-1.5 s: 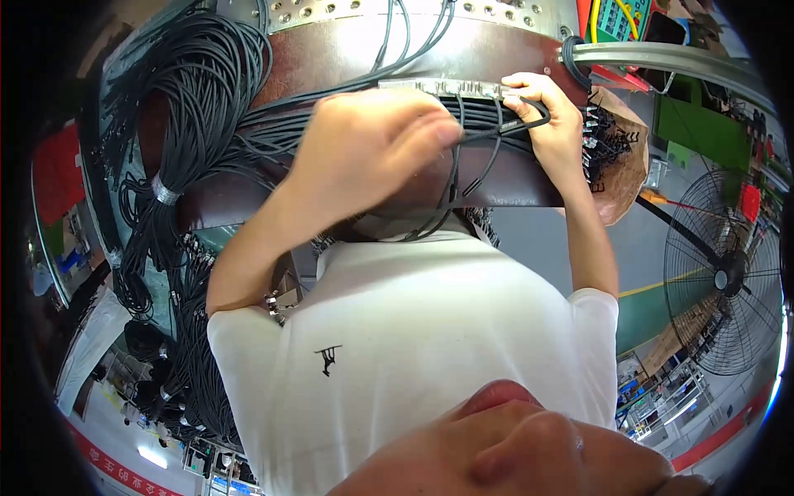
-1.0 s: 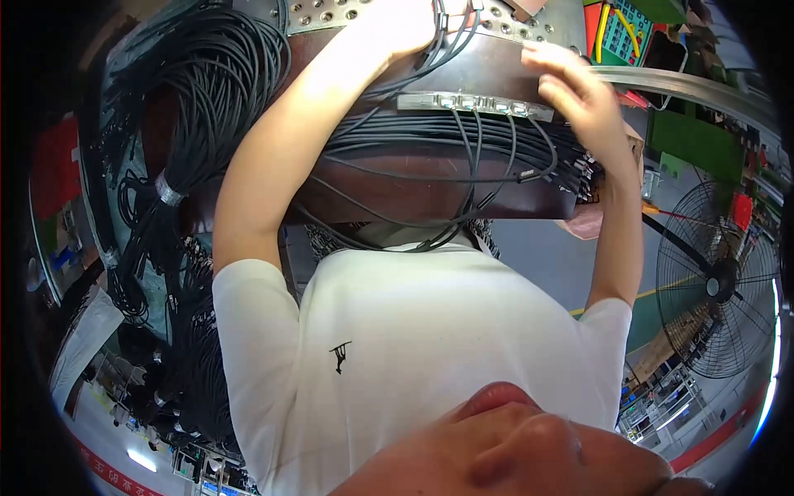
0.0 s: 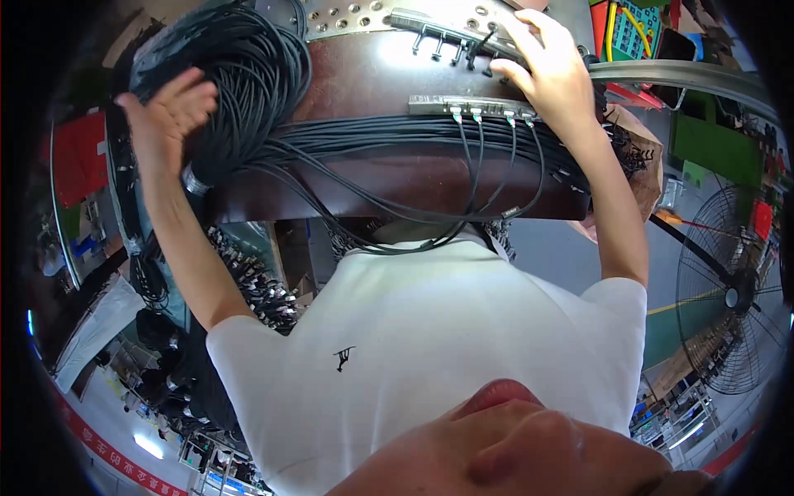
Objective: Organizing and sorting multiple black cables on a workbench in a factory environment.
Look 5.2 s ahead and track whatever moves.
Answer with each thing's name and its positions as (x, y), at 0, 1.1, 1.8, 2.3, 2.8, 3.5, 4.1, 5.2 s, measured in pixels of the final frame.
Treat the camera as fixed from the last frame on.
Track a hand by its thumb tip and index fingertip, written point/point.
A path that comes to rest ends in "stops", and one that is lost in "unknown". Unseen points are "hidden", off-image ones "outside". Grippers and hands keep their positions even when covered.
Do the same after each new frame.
slotted metal fixture bar: (459, 35) (466, 51) (466, 51) (466, 51) (466, 51) (466, 51) (469, 55) (465, 58)
bunch of four black cables: (496, 167) (433, 18) (395, 75) stops
black plastic molding runner: (453, 45) (460, 68) (460, 68) (460, 68) (460, 68) (460, 68) (476, 71) hidden
left hand: (133, 91)/(200, 74) outside outside (368, 7)/outside (319, 210)/(319, 201) (325, 202)/(323, 193) (446, 173)/(442, 105) (588, 177)/(564, 181)
right hand: (496, 56)/(507, 20) outside outside outside (537, 216)/(539, 204) (539, 204)/(543, 191) (517, 86)/(543, 64) (546, 208)/(543, 191)

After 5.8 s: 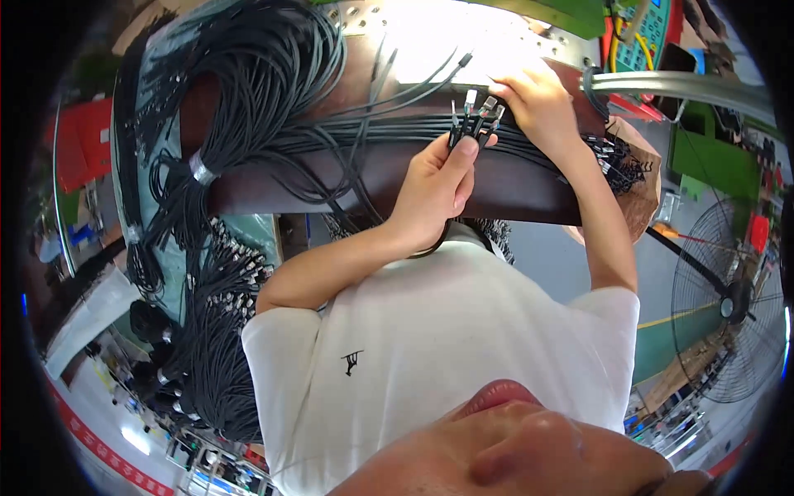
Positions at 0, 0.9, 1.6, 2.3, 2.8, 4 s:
slotted metal fixture bar: (469, 87) (483, 106) (479, 101) (491, 107) stops
bunch of four black cables: (403, 77) (403, 77) (403, 77) (403, 77) (403, 77) (455, 48)
bunch of four black cables: (464, 139) (432, 138) (459, 157) (469, 149) (487, 154) (506, 159)
left hand: (471, 137)/(495, 149) (427, 128)/(457, 139) (457, 144)/(476, 181) (464, 120)/(489, 156) (486, 125)/(498, 174) outside
right hand: (494, 88)/(498, 75) (473, 114)/(463, 104) (496, 115)/(489, 100) (488, 109)/(493, 101) (514, 116)/(518, 106) outside

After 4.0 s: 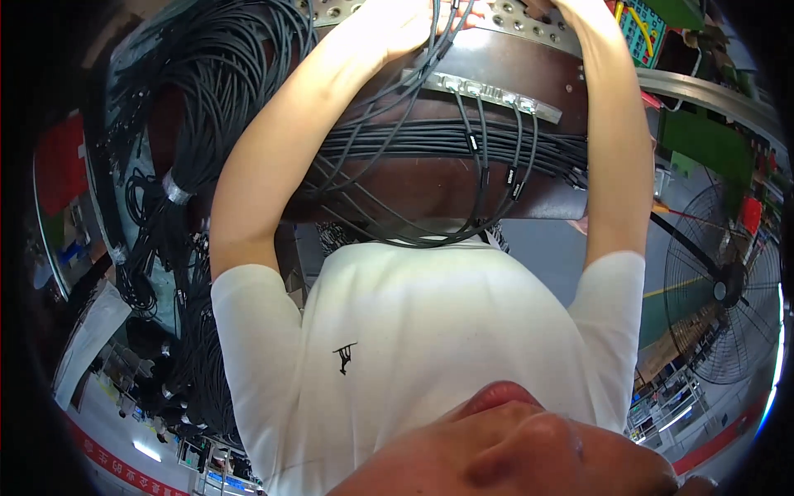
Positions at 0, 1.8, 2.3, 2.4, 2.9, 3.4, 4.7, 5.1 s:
bunch of four black cables: (499, 155) (448, 23) (413, 70) stops
black plastic molding runner: hidden (445, 50) (445, 50) (445, 50) (445, 50) (445, 50) (564, 98) hidden
left hand: outside outside outside outside (318, 227)/(316, 219) (301, 203)/(301, 191) (361, 129)/(359, 110) (481, 148)/(462, 132)
right hand: outside outside outside outside (562, 209)/(571, 196) (526, 197)/(524, 188) (566, 114)/(587, 105) (538, 197)/(550, 175)

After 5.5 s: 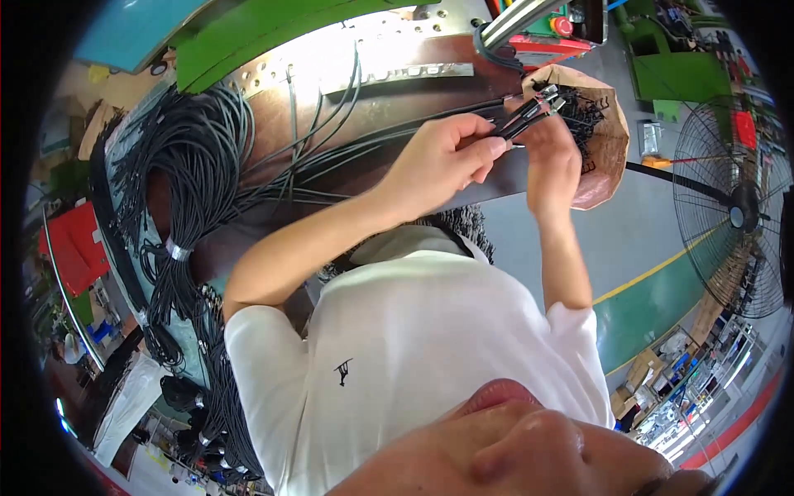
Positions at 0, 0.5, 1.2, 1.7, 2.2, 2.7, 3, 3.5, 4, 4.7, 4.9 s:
slotted metal fixture bar: (399, 76) (399, 76) (429, 100) (434, 114) (427, 110) (427, 111) (424, 110) (418, 113) (403, 115) stops
bunch of four black cables: (325, 105) (325, 105) (325, 105) (325, 105) (325, 105) (325, 105) (325, 105) (325, 105) (325, 105) (330, 53) (341, 52)
bunch of four black cables: (502, 130) (435, 111) (410, 136) (372, 161) (397, 158) (382, 150) (389, 153) (417, 156) (418, 158) (430, 160) (430, 160)
left hand: (500, 146)/(503, 152) (459, 108)/(445, 102) (402, 144)/(416, 147) (356, 161)/(383, 163) (380, 158)/(409, 165) (347, 140)/(383, 140) (363, 141)/(393, 153) (382, 158)/(433, 165) (428, 165)/(468, 198) outside outside
right hand: (535, 141)/(516, 119) (490, 170)/(485, 159) (417, 112)/(411, 94) (400, 136)/(379, 122) (401, 121)/(384, 109) (413, 121)/(401, 112) (414, 121)/(401, 110) (437, 117)/(436, 110) (435, 123)/(423, 111) outside outside

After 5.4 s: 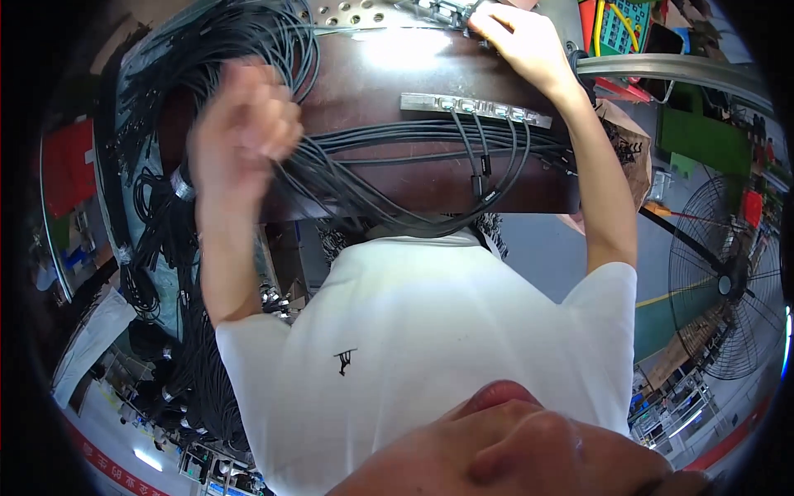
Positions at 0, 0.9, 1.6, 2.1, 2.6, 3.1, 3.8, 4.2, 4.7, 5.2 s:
slotted metal fixture bar: (457, 15) (447, 46) (447, 46) (447, 46) (447, 46) (447, 46) (447, 46) (449, 54) stops
bunch of four black cables: (496, 161) (409, 30) (426, 55) stops
bunch of four black cables: hidden hidden hidden hidden hidden hidden hidden hidden (572, 148) (485, 128)
black plastic molding runner: (449, 17) (438, 65) (438, 65) (438, 65) (438, 65) (438, 65) (438, 65) (473, 77) hidden hidden
left hand: (231, 66)/(241, 90) outside outside outside (315, 203)/(328, 186) (308, 218)/(306, 206) (351, 236)/(350, 222) (454, 141)/(463, 115) (567, 155)/(546, 164) (485, 142)/(496, 153)
right hand: (476, 24)/(473, 14) outside outside outside (620, 130)/(623, 108) (527, 205)/(527, 194) (522, 234)/(527, 218) (510, 91)/(528, 66) (542, 177)/(550, 158) (498, 120)/(463, 113)

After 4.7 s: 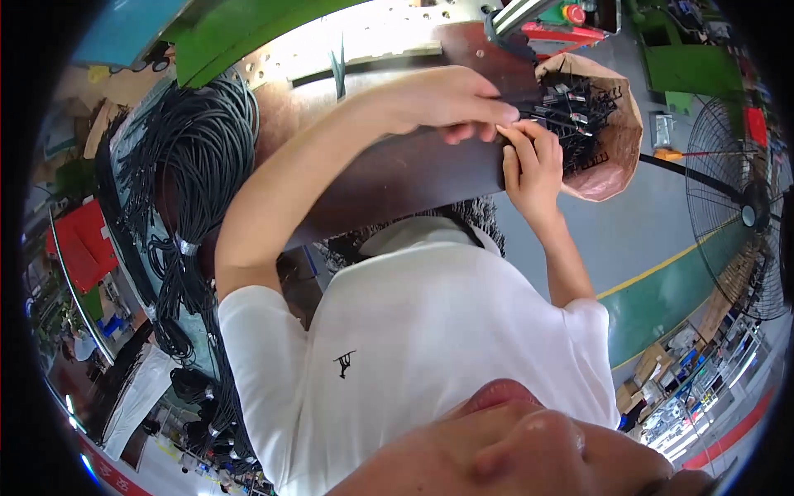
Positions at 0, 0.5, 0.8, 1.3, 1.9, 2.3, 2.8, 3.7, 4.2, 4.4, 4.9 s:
slotted metal fixture bar: (370, 66) (370, 66) (368, 62) (391, 89) (396, 87) (382, 87) (393, 85) (400, 92) (376, 93) (383, 87) (371, 92)
bunch of four black cables: (511, 114) (413, 123) (367, 135) (374, 142) (379, 142) (325, 147) (368, 143) (368, 144) (382, 145) (356, 147) (393, 147)
left hand: (507, 123)/(491, 139) (415, 136)/(437, 143) (361, 141)/(391, 141) (371, 149)/(385, 143) (369, 142)/(383, 147) (317, 148)/(341, 139) (354, 143)/(385, 147) (351, 143)/(381, 147) (368, 141)/(398, 153) (349, 144)/(384, 148) (383, 141)/(419, 160)
right hand: (506, 153)/(507, 132) (416, 112)/(392, 116) (389, 69)/(399, 48) (412, 93)/(415, 80) (413, 62)/(415, 53) (391, 81)/(386, 76) (378, 92)/(378, 89) (377, 87)/(378, 82) (395, 95)/(378, 86) (414, 86)/(397, 78) (399, 90)/(381, 77)

